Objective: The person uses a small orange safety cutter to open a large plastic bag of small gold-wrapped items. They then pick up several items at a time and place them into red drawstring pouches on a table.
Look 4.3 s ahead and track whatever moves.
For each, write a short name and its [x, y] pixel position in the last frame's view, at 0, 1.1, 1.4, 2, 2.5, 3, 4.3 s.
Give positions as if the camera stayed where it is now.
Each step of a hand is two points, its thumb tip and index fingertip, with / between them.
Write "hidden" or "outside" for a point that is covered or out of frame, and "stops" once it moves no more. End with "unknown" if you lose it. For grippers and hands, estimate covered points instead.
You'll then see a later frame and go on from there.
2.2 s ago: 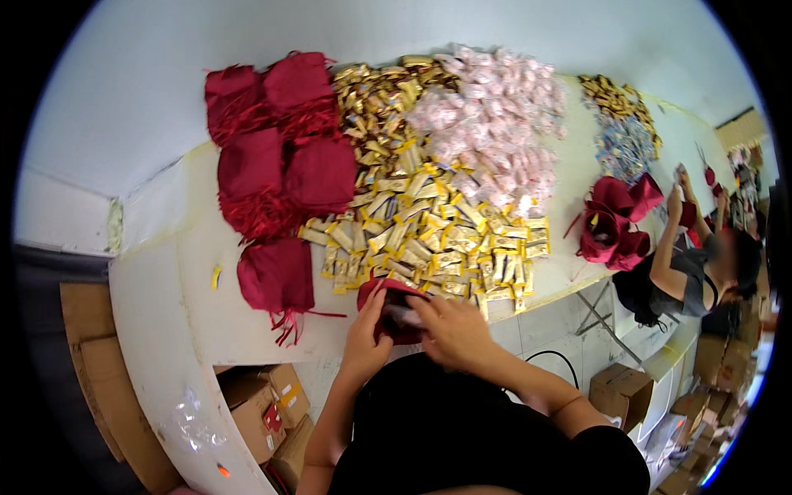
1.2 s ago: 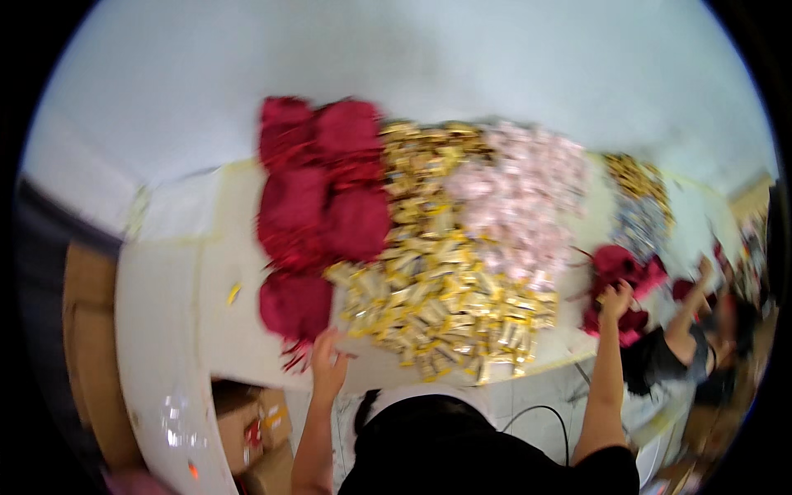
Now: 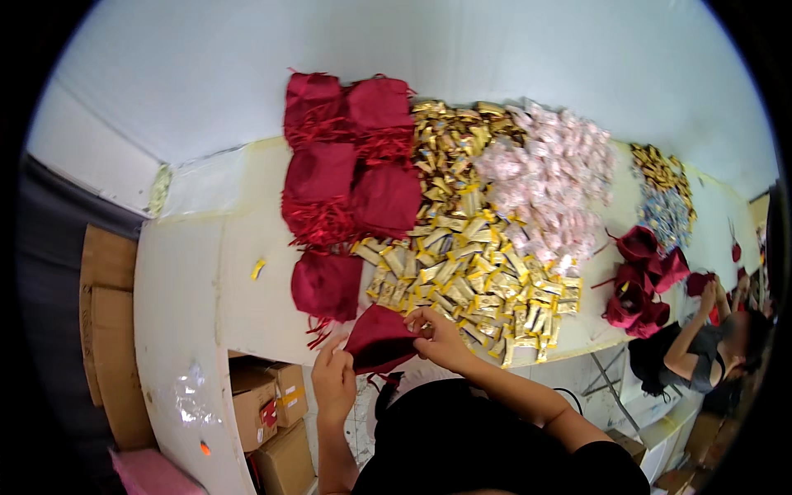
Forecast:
red drawstring pouch: [381, 339] [382, 338] [383, 336] [386, 337] [391, 340] [398, 312] [420, 325]
handful of wrapped candies: hidden [511, 268] [544, 244] [547, 225] [459, 167] [453, 257] hidden
left hand: [348, 363]/[351, 360] [363, 344]/[369, 308] [371, 341]/[378, 305] [368, 342]/[374, 307] [371, 343]/[372, 310] [381, 324]/[376, 280] [426, 353]/[433, 310]
right hand: [414, 343]/[408, 324] [507, 271]/[515, 258] [531, 254]/[549, 224] [537, 228]/[546, 215] [455, 158]/[458, 168] [447, 265]/[436, 244] [449, 355]/[461, 297]

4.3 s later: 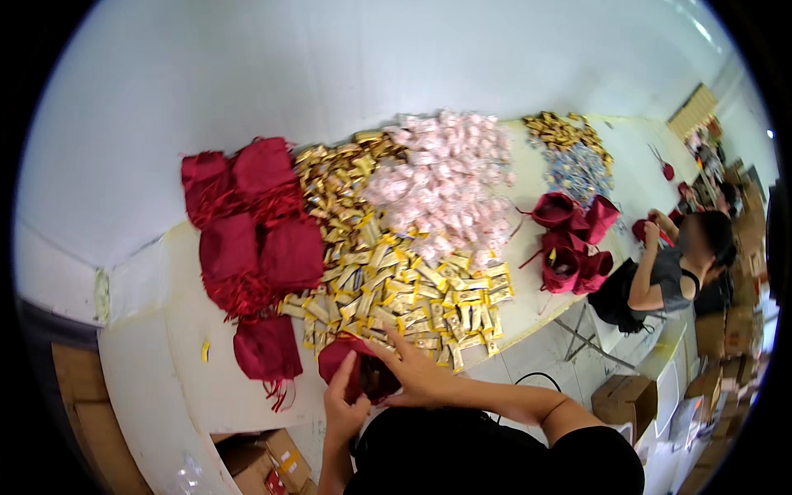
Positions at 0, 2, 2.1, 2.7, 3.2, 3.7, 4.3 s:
red drawstring pouch: [266, 346] [280, 376] [286, 376] [347, 389] [343, 393] [348, 390] [349, 384]
handful of wrapped candies: hidden hidden hidden hidden [417, 292] [411, 314] [426, 251]
left hand: [362, 397]/[354, 357] [266, 384]/[262, 389] [271, 385]/[266, 390] [329, 409]/[331, 387] [322, 418]/[326, 386] [325, 415]/[332, 386] [324, 407]/[330, 380]
right hand: [382, 393]/[368, 341] [384, 371]/[379, 347] [369, 379]/[364, 349] [374, 364]/[368, 343] [409, 300]/[415, 290] [418, 328]/[409, 320] [418, 257]/[432, 245]

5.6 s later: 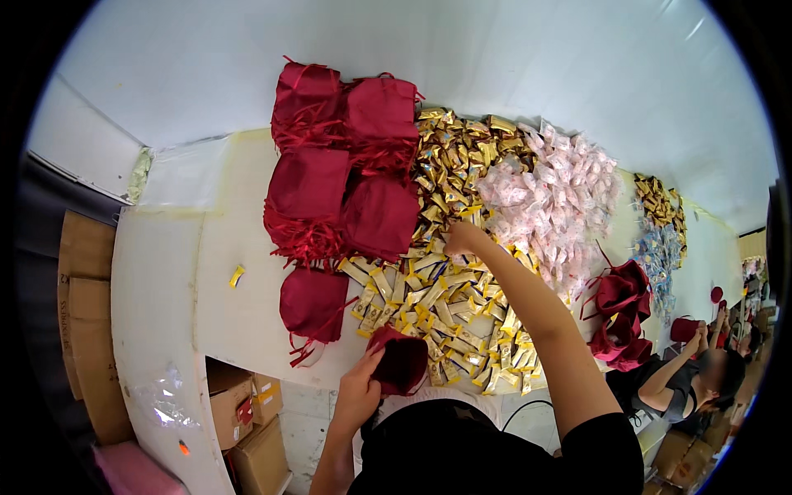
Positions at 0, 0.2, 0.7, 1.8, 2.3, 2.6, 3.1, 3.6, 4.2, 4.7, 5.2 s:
red drawstring pouch: [398, 360] [392, 358] [397, 370] [561, 344] [587, 327] [579, 327] [521, 370] [501, 395] [470, 387] [477, 404] [599, 318]
handful of wrapped candies: [452, 241] [450, 243] [425, 391] hidden hidden hidden hidden hidden hidden hidden hidden
left hand: [370, 382]/[382, 351] [373, 383]/[375, 346] [384, 401]/[391, 361] [410, 372]/[422, 348] [394, 378]/[402, 357] [435, 369]/[440, 348] [525, 353]/[532, 333] [486, 372]/[496, 361] [462, 395]/[476, 396] [470, 411]/[494, 391] [381, 404]/[386, 386]
right hand: [446, 250]/[447, 235] [450, 259]/[448, 243] [417, 370]/[401, 377] [581, 358]/[582, 347] [572, 335]/[590, 349] [562, 341]/[579, 342] [520, 389]/[543, 383] [517, 420]/[523, 407] [492, 402]/[498, 375] [508, 417]/[505, 382] [600, 329]/[606, 326]

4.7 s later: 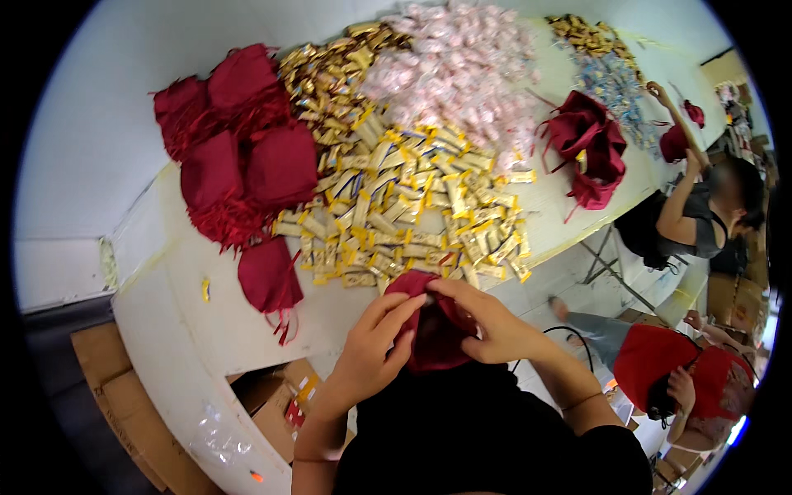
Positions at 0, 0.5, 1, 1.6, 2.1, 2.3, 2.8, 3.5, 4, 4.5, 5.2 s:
red drawstring pouch: [428, 322] [578, 175] [592, 191] stops
red drawstring pouch: hidden [221, 182] [221, 182] [221, 182] [202, 192] [183, 298] [258, 357] [270, 336] [244, 333] [214, 313] [217, 311]
handful of wrapped candies: hidden hidden hidden hidden hidden hidden hidden hidden [367, 242] [378, 208] [387, 111]
left hand: [405, 333]/[419, 300] [335, 355]/[328, 333] [250, 388]/[243, 374] [230, 389]/[224, 379] [210, 384]/[206, 376] [179, 381]/[178, 375] [235, 375]/[235, 362] [231, 358]/[228, 356] [211, 349]/[212, 333] [206, 346]/[202, 346] [190, 326]/[186, 311]
right hand: [473, 327]/[437, 284] [583, 186]/[589, 181] [482, 244]/[504, 224] [232, 218]/[233, 205] [187, 213]/[186, 206] [171, 332]/[164, 331] [239, 384]/[240, 376] [276, 338]/[273, 333] [365, 263]/[357, 241] [363, 197]/[381, 187] [385, 129]/[385, 90]

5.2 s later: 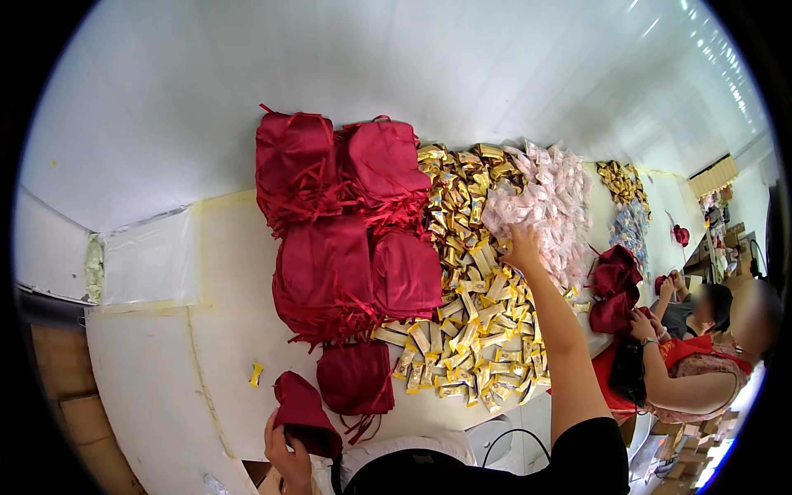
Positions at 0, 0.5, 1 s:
red drawstring pouch: [306, 415] [311, 423] [322, 433]
handful of wrapped candies: [509, 245] [511, 243] [460, 250]
left hand: [288, 437]/[282, 420] [294, 443]/[291, 426] [304, 444]/[296, 422]
right hand: [503, 261]/[511, 226] [506, 253]/[516, 235] [452, 265]/[457, 239]

